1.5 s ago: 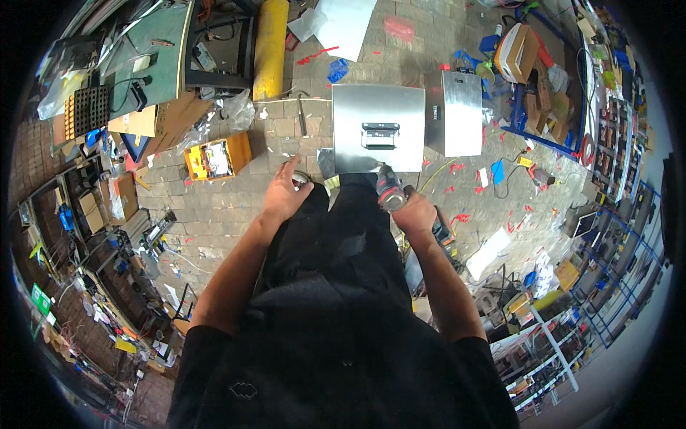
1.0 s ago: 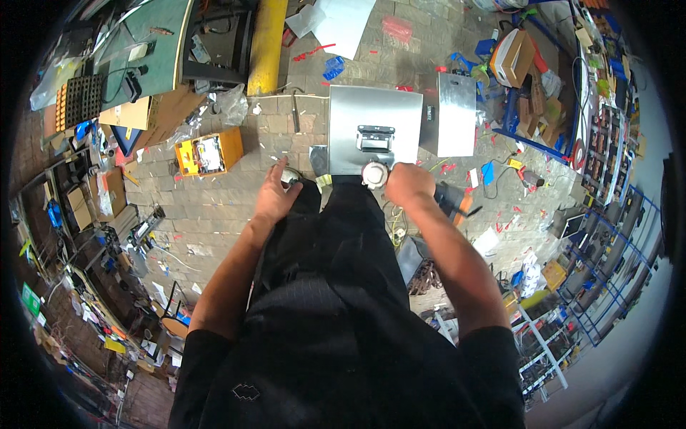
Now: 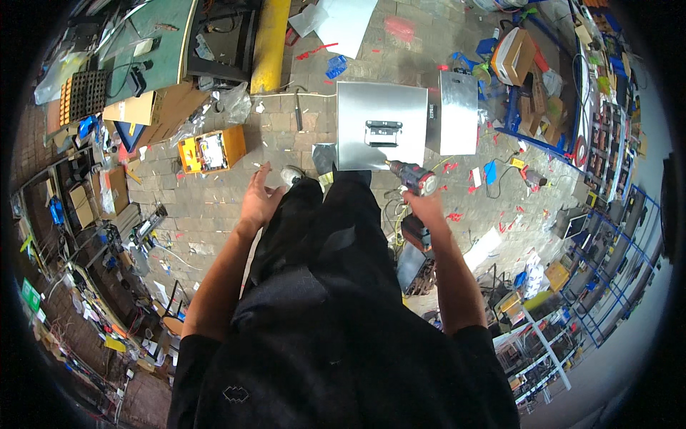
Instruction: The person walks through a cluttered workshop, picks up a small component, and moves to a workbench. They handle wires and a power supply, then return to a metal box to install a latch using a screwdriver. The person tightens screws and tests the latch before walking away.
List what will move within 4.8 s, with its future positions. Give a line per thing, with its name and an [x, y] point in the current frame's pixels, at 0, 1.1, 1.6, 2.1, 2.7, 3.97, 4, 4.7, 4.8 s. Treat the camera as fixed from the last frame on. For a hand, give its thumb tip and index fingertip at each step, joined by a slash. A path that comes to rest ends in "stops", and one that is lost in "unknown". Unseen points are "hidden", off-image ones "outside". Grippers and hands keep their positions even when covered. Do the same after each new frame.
red and grey cordless drill: [416, 181] [411, 180] [408, 177] [419, 152] [422, 164] [430, 205] [430, 204] [425, 184] [416, 181]
left hand: [282, 189]/[267, 164] [272, 184]/[258, 163] [270, 189]/[256, 169] [270, 191]/[252, 174] [270, 194]/[254, 178] [261, 197]/[244, 178] [261, 198]/[244, 179] [257, 203]/[239, 185] [255, 205]/[237, 189]
right hand: [406, 190]/[411, 191] [396, 190]/[406, 188] [401, 189]/[419, 194] [418, 170]/[426, 175] [412, 178]/[415, 179] [414, 213]/[418, 214] [415, 212]/[419, 214] [410, 198]/[414, 196] [408, 196]/[412, 195]

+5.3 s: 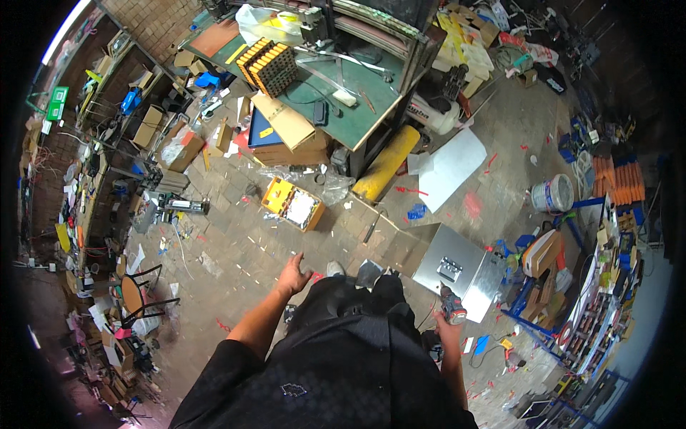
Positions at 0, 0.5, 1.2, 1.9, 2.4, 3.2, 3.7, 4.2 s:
red and grey cordless drill: [451, 307] [440, 233] [374, 115] [378, 104] stops
lit cigarette: hidden hidden [258, 292] [240, 248] [123, 205] [100, 368] [93, 290] [172, 283]
left hand: [311, 272]/[300, 253] [276, 278]/[262, 262] [274, 299]/[256, 291] [269, 256]/[246, 245] [153, 274]/[117, 198] outside/[106, 403] [108, 315]/[97, 292] [171, 281]/[171, 281]
right hand: [437, 313]/[443, 313] [426, 238]/[433, 238] [364, 122]/[369, 124] [362, 106]/[369, 107] [390, 153]/[402, 137] [342, 213]/[347, 199] [312, 208]/[315, 201] [282, 186]/[284, 186]

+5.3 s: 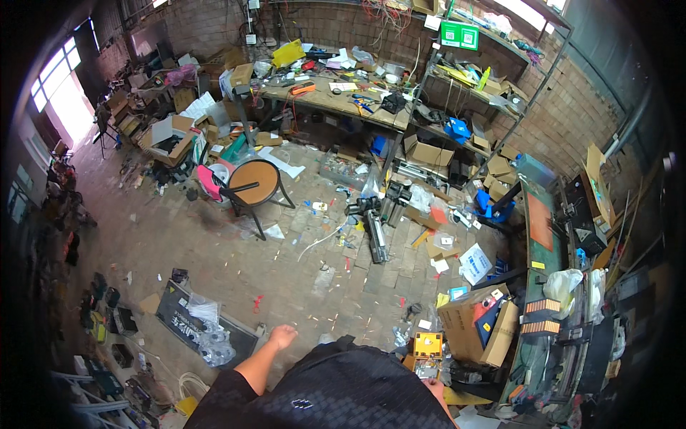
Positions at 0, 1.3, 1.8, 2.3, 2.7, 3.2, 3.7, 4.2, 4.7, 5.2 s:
small black plastic connector: hidden [341, 74] [341, 74] [340, 80] [344, 73] [372, 53] [391, 68] [400, 71] [390, 83] [364, 83]
left hand: [296, 333]/[294, 333] [305, 206]/[303, 209] [337, 103]/[333, 106] [342, 92]/[337, 89] [346, 85]/[344, 84] [373, 76]/[374, 75] [385, 100]/[389, 101] [395, 104]/[402, 107] [392, 113]/[397, 115] [368, 111]/[369, 114]
right hand: [423, 380]/[424, 384] [427, 252]/[426, 255] [413, 247]/[412, 250] [392, 208]/[391, 215] [390, 176]/[393, 184] [385, 117]/[388, 118] [386, 104]/[393, 103] [395, 111]/[401, 112] [392, 120]/[398, 119] [367, 120]/[370, 120]

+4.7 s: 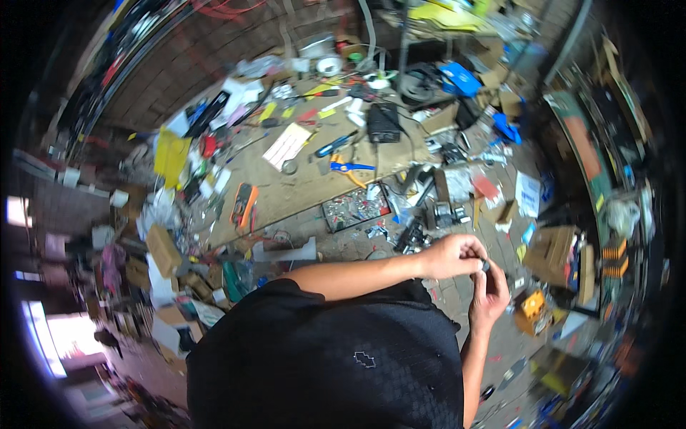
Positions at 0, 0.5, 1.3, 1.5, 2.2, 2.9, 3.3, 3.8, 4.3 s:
small black plastic connector: [483, 264] [425, 282] [419, 273] [438, 272] hidden hidden hidden hidden hidden
left hand: [478, 266]/[482, 257] [432, 275]/[432, 271] [426, 268]/[428, 265] [361, 221]/[359, 215] [275, 168]/[277, 170] [323, 210]/[325, 210] [346, 248]/[344, 248] [362, 242]/[359, 245] [356, 238]/[350, 243]
right hand: [480, 272]/[486, 261] [434, 279]/[437, 276] [436, 267]/[430, 276] [442, 271]/[439, 276] [475, 343]/[473, 347] [467, 344]/[463, 349] [463, 347]/[458, 352] [452, 361]/[447, 366] [449, 364]/[441, 368]

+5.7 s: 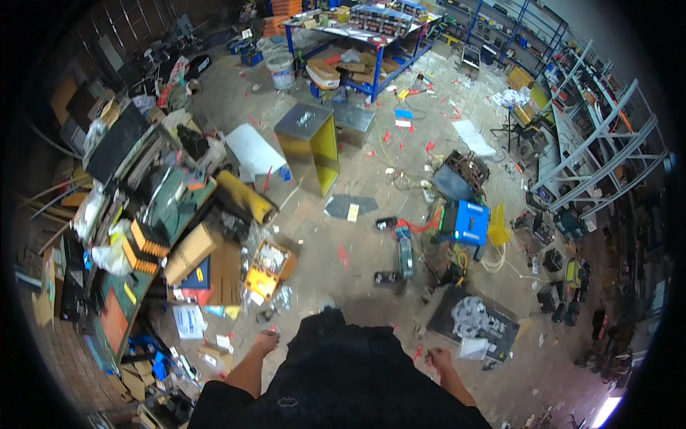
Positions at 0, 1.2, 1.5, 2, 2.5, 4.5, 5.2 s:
left hand: [278, 335]/[278, 338] [336, 169]/[334, 175] [343, 105]/[342, 109] [333, 125]/[334, 129] [358, 79]/[355, 81] [373, 62]/[373, 65] [363, 60]/[353, 62]
right hand: [428, 350]/[427, 352] [429, 148]/[428, 150] [437, 137]/[436, 139] [410, 94]/[410, 97] [411, 72]/[411, 75] [416, 63]/[417, 65] [386, 10]/[384, 11]

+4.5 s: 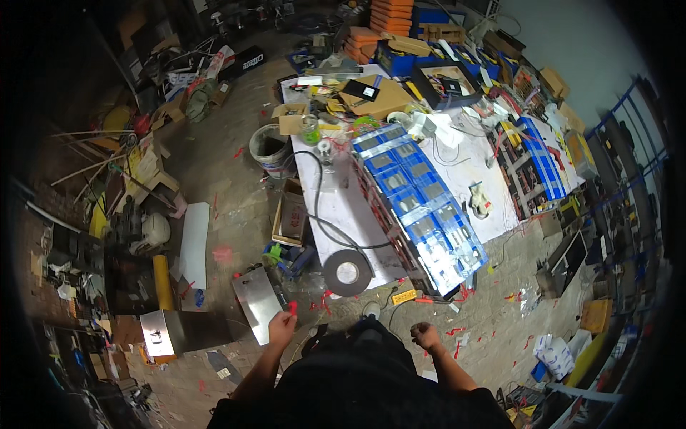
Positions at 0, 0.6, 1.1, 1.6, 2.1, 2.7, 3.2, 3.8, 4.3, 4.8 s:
small clear plastic bag: [422, 124] [422, 124] [422, 124] [408, 120] [421, 128] [421, 130] [416, 109] [415, 120] [410, 117] hidden
left hand: [296, 317]/[294, 319] [294, 294]/[281, 281] [341, 246]/[315, 217] [342, 249]/[314, 221] unknown
right hand: [412, 329]/[412, 331] [425, 214]/[421, 211] [426, 138]/[426, 143] [416, 122]/[415, 125] [433, 131]/[431, 133] [428, 130]/[428, 131] [419, 111]/[419, 112] [421, 118]/[426, 112] [415, 111]/[416, 104] [390, 103]/[389, 98]

